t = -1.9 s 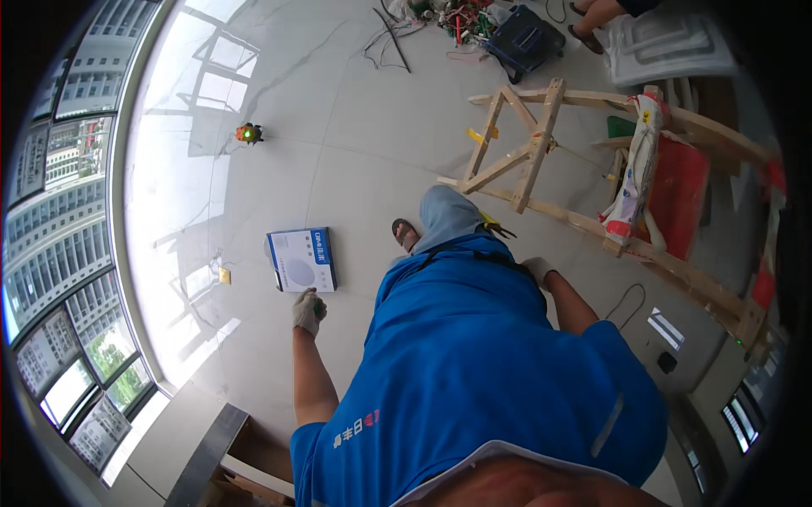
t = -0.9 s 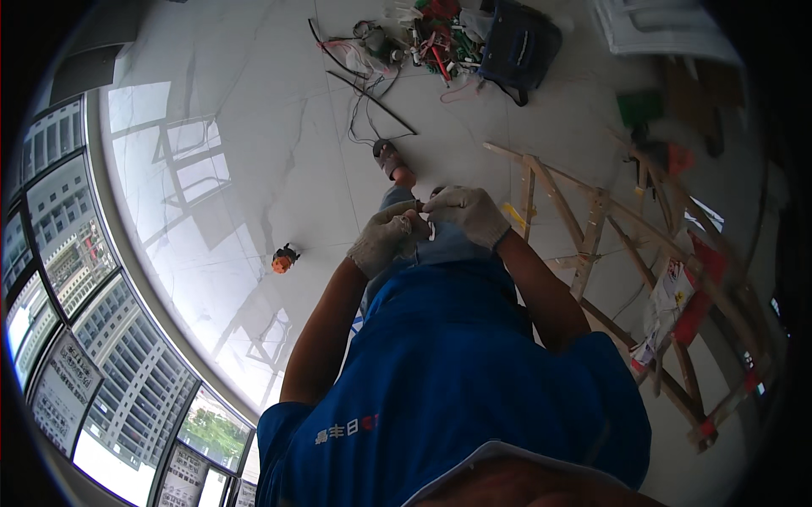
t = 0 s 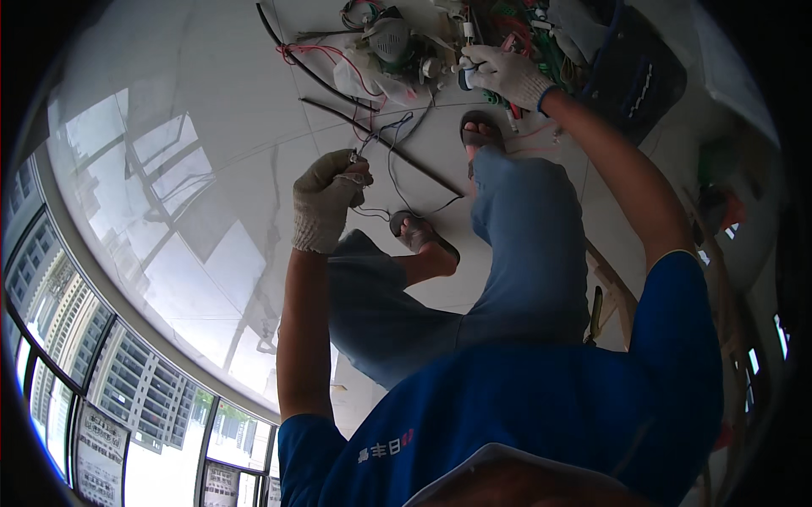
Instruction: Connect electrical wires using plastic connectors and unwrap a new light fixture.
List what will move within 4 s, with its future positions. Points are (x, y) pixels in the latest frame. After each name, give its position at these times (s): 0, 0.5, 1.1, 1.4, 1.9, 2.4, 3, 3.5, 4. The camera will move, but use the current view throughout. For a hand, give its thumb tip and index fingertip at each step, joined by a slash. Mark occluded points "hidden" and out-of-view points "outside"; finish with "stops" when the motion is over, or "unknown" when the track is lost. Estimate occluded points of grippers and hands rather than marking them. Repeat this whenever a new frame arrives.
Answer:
green and grey respirator mask: (391, 42) (368, 49) (439, 129) stops
small bluish-white plastic packet: hidden hidden hidden hidden hidden (383, 31) (407, 45) (397, 52) (447, 23)
left hand: (354, 177)/(360, 160) (276, 146)/(281, 139) (385, 132)/(390, 121) (372, 103)/(367, 102) (369, 125)/(368, 114) (343, 98)/(352, 91) (386, 66)/(402, 60) (376, 71)/(389, 73) (277, 123)/(287, 111)
right hand: (469, 82)/(464, 52) (379, 65)/(382, 28) (455, 115)/(457, 95) (459, 125)/(453, 104) (386, 37)/(383, 30) (396, 26)/(382, 24) (407, 68)/(406, 40) (409, 66)/(401, 38) (448, 30)/(442, 28)

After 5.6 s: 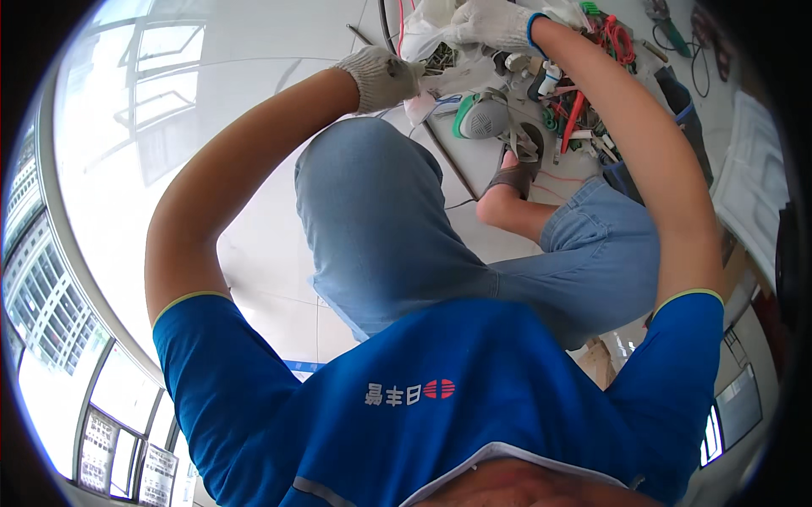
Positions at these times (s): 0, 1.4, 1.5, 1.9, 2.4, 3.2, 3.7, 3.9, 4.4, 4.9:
white plastic bag of screws: (434, 44) (434, 72) (435, 74) (420, 82) (426, 68) (440, 72) (440, 78) (439, 77) (447, 74) (447, 71)
small red plastic connector: hidden hidden hidden (423, 82) hidden hidden (462, 70) (460, 72) (463, 64) hidden
left hand: (426, 79)/(411, 86) (379, 81)/(377, 80) (384, 85)/(380, 85) (368, 100)/(369, 90) (376, 76)/(382, 60) (405, 69)/(400, 66) (409, 81)/(404, 73) (409, 86)/(405, 73) (411, 95)/(413, 90) (413, 95)/(411, 91)
right hand: (451, 36)/(465, 38) (484, 50)/(482, 41) (484, 57)/(481, 47) (474, 86)/(467, 69) (490, 58)/(492, 50) (487, 63)/(492, 58) (476, 70)/(482, 69) (466, 72)/(474, 72) (471, 46)/(475, 52) (468, 34)/(470, 40)

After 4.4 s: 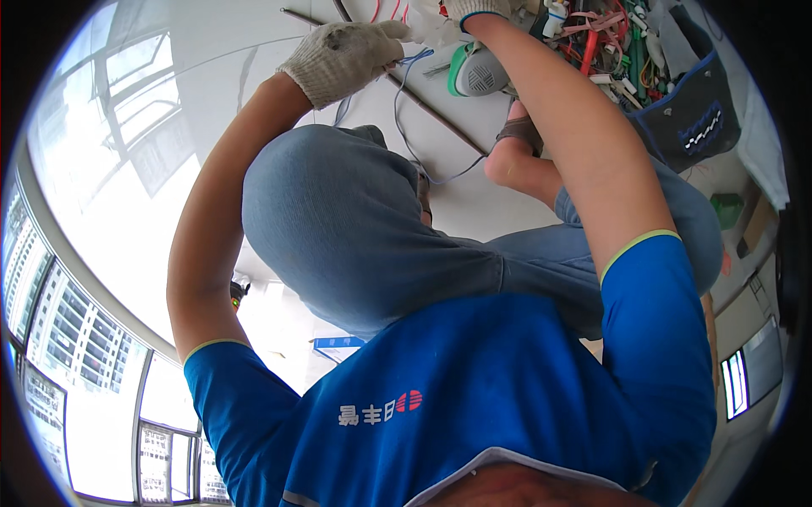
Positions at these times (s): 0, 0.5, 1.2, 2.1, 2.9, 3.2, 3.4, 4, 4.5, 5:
white plastic bag of screws: (426, 25) (427, 20) (460, 13) (479, 24) stops
green plastic wire connectors: hidden hidden (345, 55) outside outside outside outside hidden hidden hidden
left hand: (384, 60)/(386, 53) (386, 60)/(384, 55) (370, 13)/(389, 18) unknown
right hand: outside outside (502, 3)/(498, 10) unknown

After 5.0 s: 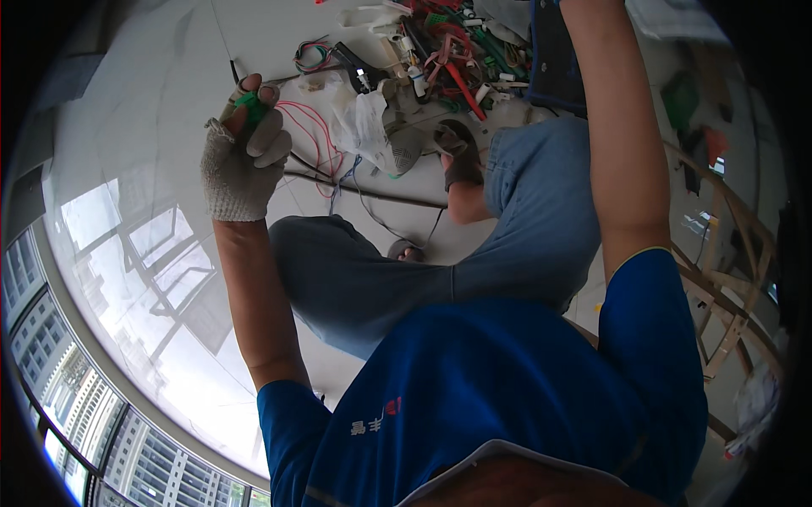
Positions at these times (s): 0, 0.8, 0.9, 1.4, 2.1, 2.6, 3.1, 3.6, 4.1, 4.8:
white plastic bag of screws: (363, 124) (363, 124) (363, 124) (363, 124) (363, 124) (354, 128) (373, 139) (362, 144) (353, 144) (351, 146)
green plastic wire connectors: (250, 108) (252, 124) (255, 126) (251, 125) (274, 161) hidden hidden hidden hidden hidden
left hand: (227, 105)/(262, 79) (239, 107)/(258, 96) (241, 110)/(260, 98) (238, 107)/(262, 89) (253, 143)/(280, 130) (347, 157)/(354, 130) (349, 161)/(371, 137) (345, 154)/(333, 163) (332, 145)/(321, 154) (332, 147)/(318, 153)

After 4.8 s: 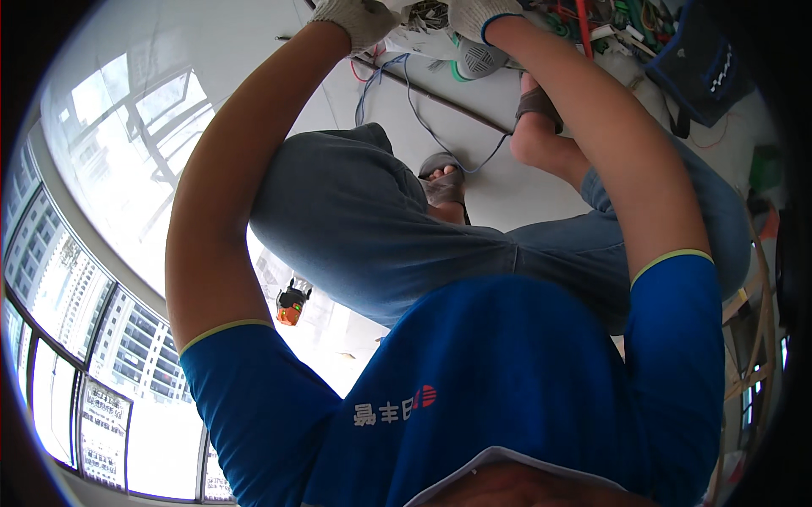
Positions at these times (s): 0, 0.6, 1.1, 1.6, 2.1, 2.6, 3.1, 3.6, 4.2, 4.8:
white plastic bag of screws: (422, 23) (438, 33) (420, 41) (424, 31) (400, 18) (390, 35) (401, 44) (410, 44) (419, 40) (422, 45)
left hand: (396, 17)/(372, 21) (412, 28)/(380, 37) (410, 33)/(383, 44) (403, 30)/(379, 40) (366, 1)/(348, 15) (362, 18)/(350, 30) (378, 40)/(360, 40) (391, 34)/(365, 49) (387, 37)/(374, 39) (386, 42)/(380, 39)
right hand: (465, 21)/(456, 7) (470, 31)/(466, 28) (463, 42)/(459, 35) (452, 31)/(448, 27) (427, 13)/(425, 6) (405, 28)/(396, 16) (422, 15)/(426, 14) (441, 41)/(444, 36) (449, 25)/(453, 24) (445, 28)/(452, 28)

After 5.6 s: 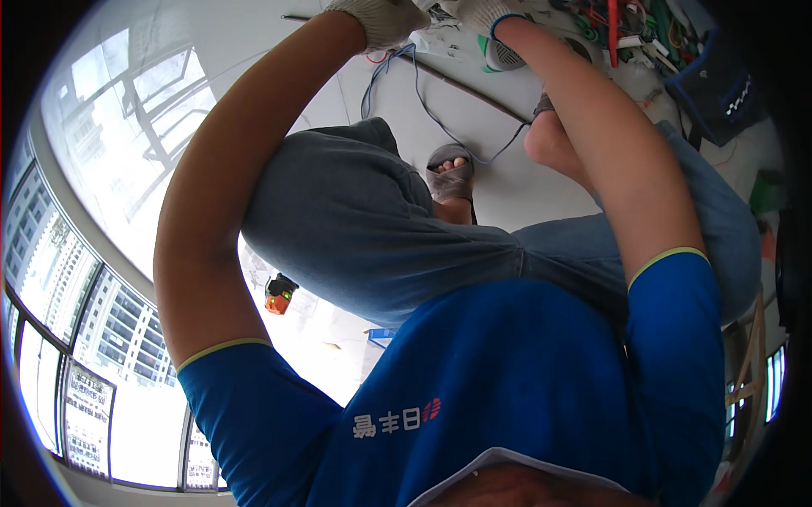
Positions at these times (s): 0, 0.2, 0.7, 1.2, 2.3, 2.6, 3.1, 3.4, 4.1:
white plastic bag of screws: (443, 32) (443, 25) (439, 28) (440, 27) (437, 26) (436, 27) (423, 43) (418, 31) (438, 26)
left hand: (409, 24)/(403, 20) (405, 27)/(402, 27) (409, 27)/(399, 24) (412, 21)/(397, 19) (392, 35)/(395, 24) (405, 28)/(407, 25) (394, 33)/(398, 29) (378, 34)/(386, 30) (411, 15)/(404, 15)
right hand: (463, 6)/(466, 1) (469, 6)/(471, 5) (458, 15)/(460, 11) (454, 8)/(437, 3) outside (451, 16)/(453, 17) (438, 19)/(442, 16) (434, 15)/(439, 11) outside

